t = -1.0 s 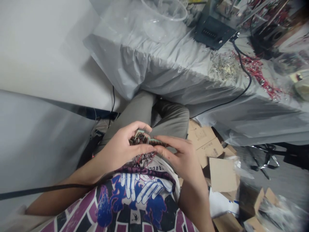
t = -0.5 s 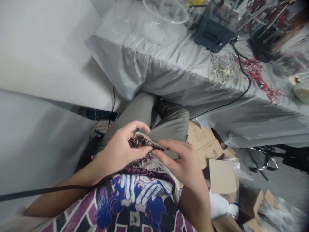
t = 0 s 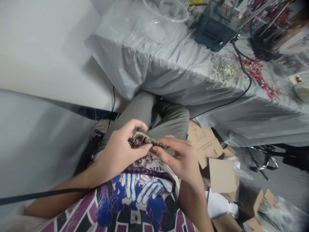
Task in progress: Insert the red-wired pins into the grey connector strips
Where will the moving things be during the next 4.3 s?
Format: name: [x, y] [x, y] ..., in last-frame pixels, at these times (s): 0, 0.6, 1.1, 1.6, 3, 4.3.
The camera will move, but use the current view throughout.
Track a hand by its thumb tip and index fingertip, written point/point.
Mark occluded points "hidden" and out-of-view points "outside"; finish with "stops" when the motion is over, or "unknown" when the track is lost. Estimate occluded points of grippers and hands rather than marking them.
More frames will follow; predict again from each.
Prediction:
right hand: [154, 149]/[153, 149] [151, 147]/[151, 146] [151, 149]/[155, 139] [150, 150]/[151, 146] stops

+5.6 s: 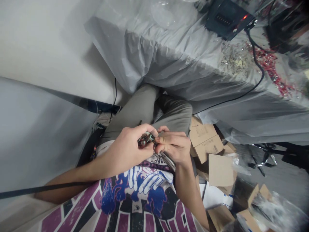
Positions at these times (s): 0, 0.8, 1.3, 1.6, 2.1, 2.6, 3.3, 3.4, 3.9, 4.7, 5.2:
bundle of red wires with grey connectors: [147, 140] [147, 139] [153, 138] [157, 138] [165, 137] [168, 140] [160, 144] [158, 143] [155, 143] stops
left hand: [151, 144]/[156, 138] [155, 130]/[155, 119] [158, 120]/[158, 116] [153, 105]/[152, 110] [144, 104]/[144, 109] [157, 130]/[152, 123] [155, 134]/[155, 122] [154, 134]/[155, 122] [155, 135]/[154, 129] stops
right hand: [155, 152]/[154, 144] [151, 139]/[149, 127] [155, 130]/[153, 126] [163, 124]/[162, 122] [182, 119]/[176, 121] [182, 120]/[177, 121] [166, 132]/[164, 135] [163, 132]/[163, 136] [161, 138]/[158, 138] [157, 135]/[155, 135] [156, 134]/[154, 135]

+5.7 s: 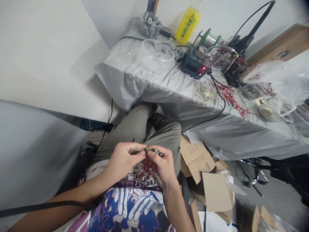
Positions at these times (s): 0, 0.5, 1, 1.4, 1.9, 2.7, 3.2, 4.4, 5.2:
bundle of red wires with grey connectors: [146, 162] [147, 163] [145, 163] [145, 164] [149, 160] [149, 161] [147, 159] [140, 155] [142, 156]
left hand: [145, 153]/[147, 148] [146, 154]/[148, 148] [143, 151]/[146, 146] [144, 150]/[146, 143] [140, 134]/[142, 141] [136, 148]/[134, 137] [142, 153]/[140, 154] [140, 151]/[140, 147] [140, 150]/[140, 146]
right hand: [147, 152]/[146, 154] [146, 152]/[146, 152] [147, 153]/[143, 149] [145, 155]/[143, 148] [158, 144]/[155, 146] [149, 148]/[148, 153] [142, 151]/[141, 146] [141, 150]/[139, 156] [142, 151]/[139, 149]

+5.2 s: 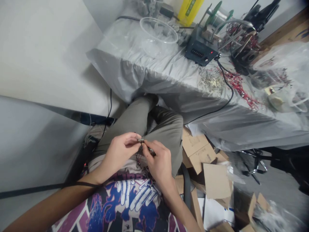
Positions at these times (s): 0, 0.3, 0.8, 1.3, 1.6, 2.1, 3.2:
bundle of red wires with grey connectors: [144, 150] [144, 149] [143, 146] [142, 144] [144, 151] [151, 155] [141, 139]
left hand: [141, 144]/[141, 140] [139, 144]/[141, 139] [139, 141]/[143, 135] [140, 141]/[143, 135] [138, 135]/[139, 137] [147, 140]/[145, 145] [157, 130]/[149, 126]
right hand: [144, 144]/[140, 142] [143, 144]/[140, 144] [143, 141]/[143, 142] [144, 140]/[141, 142] [144, 138]/[140, 137] [153, 141]/[148, 144] [163, 105]/[158, 101]

